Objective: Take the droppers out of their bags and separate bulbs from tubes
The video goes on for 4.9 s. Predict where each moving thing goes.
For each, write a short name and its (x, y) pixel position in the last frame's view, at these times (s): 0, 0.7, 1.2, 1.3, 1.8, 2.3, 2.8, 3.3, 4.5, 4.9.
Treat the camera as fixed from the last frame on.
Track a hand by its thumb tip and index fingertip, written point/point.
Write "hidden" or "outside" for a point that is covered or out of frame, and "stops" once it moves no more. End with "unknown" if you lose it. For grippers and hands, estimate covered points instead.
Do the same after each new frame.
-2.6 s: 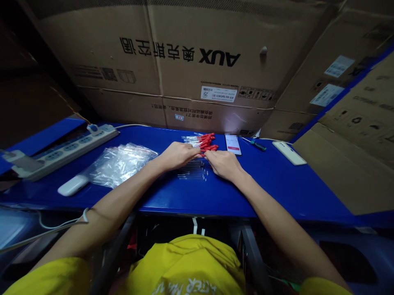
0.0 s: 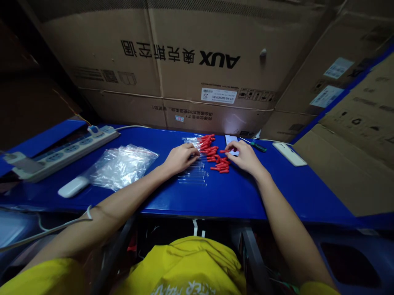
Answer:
red rubber dropper bulb: (225, 152) (232, 160) (224, 172) (225, 172) hidden hidden hidden hidden hidden hidden
red rubber dropper bulb: hidden hidden hidden hidden hidden hidden (211, 149) (206, 152) (212, 154) (275, 135)
clear glass dropper tube: hidden hidden hidden hidden hidden hidden (208, 137) (199, 151) (205, 154) (180, 139)
left hand: (198, 156)/(198, 157) (201, 160)/(200, 160) (203, 161)/(203, 159) (203, 161)/(203, 159) (204, 161)/(201, 161) (205, 155)/(202, 155) (200, 145)/(197, 133) (203, 148)/(201, 136) (209, 159)/(206, 159) (184, 145)/(181, 149)
right hand: (228, 153)/(226, 152) (235, 162)/(232, 162) (226, 176)/(225, 174) (226, 176)/(226, 173) (220, 179)/(225, 174) (212, 159)/(212, 155) (213, 152)/(212, 148) (208, 155)/(206, 155) (213, 158)/(214, 161) (265, 136)/(257, 138)

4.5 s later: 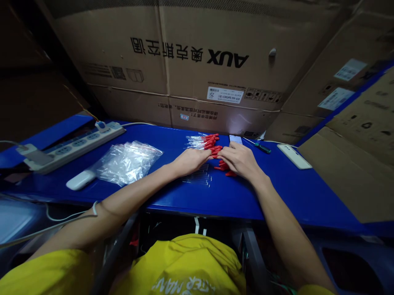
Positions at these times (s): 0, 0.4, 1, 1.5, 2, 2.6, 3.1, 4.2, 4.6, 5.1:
red rubber dropper bulb: (216, 153) (281, 136) (226, 160) (216, 175) (215, 179) hidden hidden hidden hidden hidden
clear glass dropper tube: (209, 152) (184, 138) (203, 163) hidden hidden hidden hidden hidden hidden hidden
red rubber dropper bulb: hidden hidden hidden hidden hidden (222, 145) (233, 128) (208, 148) (208, 147) (205, 144)
clear glass dropper tube: hidden hidden hidden hidden hidden hidden (224, 136) hidden hidden (235, 141)
left hand: (212, 158)/(210, 158) (188, 143)/(185, 147) (206, 163)/(207, 162) (207, 163)/(205, 161) (214, 178)/(214, 173) (228, 167)/(226, 165) (218, 143)/(214, 139) (207, 152)/(205, 153) (207, 150)/(203, 154) (203, 147)/(206, 147)
right hand: (217, 157)/(218, 160) (271, 137)/(262, 138) (227, 161)/(228, 161) (218, 153)/(218, 150) (218, 153)/(218, 152) (224, 147)/(223, 144) (231, 131)/(229, 127) (212, 154)/(213, 156) (213, 152)/(215, 155) (238, 137)/(234, 134)

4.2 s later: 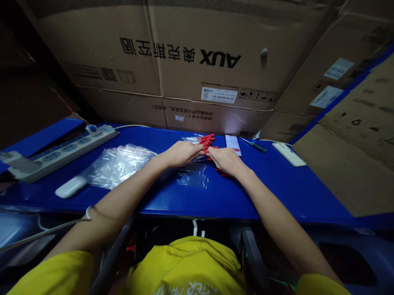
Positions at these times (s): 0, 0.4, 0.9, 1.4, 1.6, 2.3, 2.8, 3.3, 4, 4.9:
red rubber dropper bulb: (204, 149) (203, 148) (201, 145) (201, 147) (198, 141) (202, 148) (217, 155) (227, 156) hidden hidden
clear glass dropper tube: hidden hidden (231, 141) (213, 149) (202, 157) (197, 158) hidden hidden hidden hidden
left hand: (203, 153)/(201, 154) (203, 151)/(198, 155) (198, 148)/(201, 148) (204, 153)/(203, 153) (199, 145)/(199, 142) (203, 148)/(200, 148) (206, 155)/(202, 155) (206, 159)/(203, 159) (211, 148)/(208, 148) (203, 145)/(199, 151)
right hand: (208, 154)/(209, 157) (209, 153)/(210, 156) (233, 137)/(229, 134) (218, 149)/(220, 149) (210, 157)/(211, 156) (202, 158)/(205, 157) (220, 156)/(220, 156) (229, 157)/(230, 158) (213, 151)/(209, 147) (207, 155)/(206, 155)

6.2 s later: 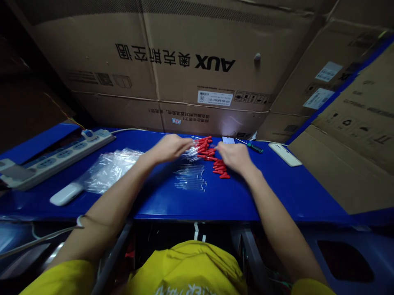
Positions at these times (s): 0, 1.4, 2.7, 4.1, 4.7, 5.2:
red rubber dropper bulb: (193, 143) (195, 147) (222, 161) hidden hidden hidden
clear glass dropper tube: (214, 147) (191, 164) hidden hidden hidden hidden
red rubber dropper bulb: hidden hidden hidden (203, 148) (203, 154) (177, 128)
left hand: (189, 143)/(182, 150) (197, 148)/(198, 147) (200, 156)/(200, 154) (206, 151)/(203, 150) (203, 158)/(195, 164) (177, 130)/(177, 132)
right hand: (223, 147)/(224, 151) (195, 163)/(197, 162) (223, 162)/(227, 160) (207, 154)/(204, 153) (205, 158)/(207, 160) (226, 141)/(223, 138)

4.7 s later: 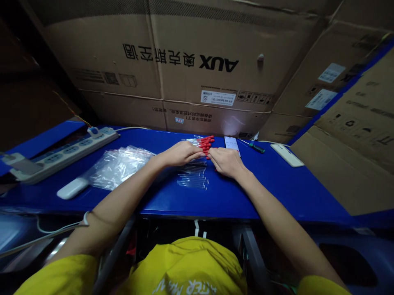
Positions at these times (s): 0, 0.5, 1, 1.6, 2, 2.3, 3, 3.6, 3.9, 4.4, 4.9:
red rubber dropper bulb: (206, 152) (180, 127) (192, 140) (197, 146) (202, 149) (219, 148) (238, 161) (232, 169) stops
clear glass dropper tube: hidden (224, 137) (196, 161) (193, 167) hidden hidden hidden hidden hidden hidden hidden
glass dropper with red bulb: hidden hidden hidden hidden hidden hidden hidden (203, 156) (199, 163) (207, 163) (207, 163)
left hand: (205, 156)/(197, 162) (180, 128)/(180, 130) (194, 140)/(194, 141) (201, 149)/(199, 147) (207, 156)/(204, 146) (204, 149)/(204, 148) (198, 153)/(198, 151) (199, 151)/(200, 149) (200, 145)/(203, 143) (203, 141)/(198, 138) (204, 150)/(208, 145)
right hand: (207, 156)/(209, 158) (229, 139)/(225, 136) (201, 161)/(201, 161) (198, 165)/(200, 164) (204, 160)/(203, 155) (222, 152)/(221, 149) (239, 166)/(240, 164) (236, 172)/(237, 169) (231, 157)/(237, 158) (207, 153)/(208, 148) (212, 151)/(206, 147)

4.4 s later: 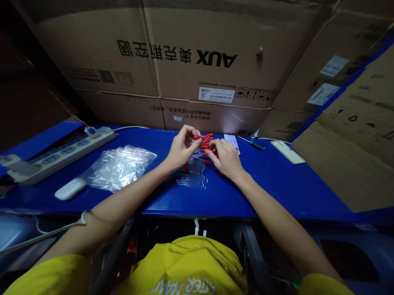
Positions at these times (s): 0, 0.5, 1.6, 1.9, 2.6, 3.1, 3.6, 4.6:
red rubber dropper bulb: (197, 137) (203, 143) (205, 150) (205, 150) (204, 147) (151, 108) (190, 141) (186, 156)
clear glass dropper tube: (204, 142) hidden hidden hidden hidden (245, 132) (203, 154) (192, 171)
left hand: (201, 140)/(196, 136) (203, 148)/(207, 143) (203, 153)/(198, 157) (202, 152)/(196, 156) (202, 151)/(197, 154) (156, 110)/(157, 122) (189, 146)/(189, 145) (180, 162)/(186, 161)
right hand: (206, 151)/(207, 147) (210, 149)/(205, 146) (205, 154)/(211, 155) (205, 153)/(211, 153) (207, 150)/(212, 153) (243, 135)/(243, 140) (208, 154)/(209, 155) (194, 171)/(195, 170)

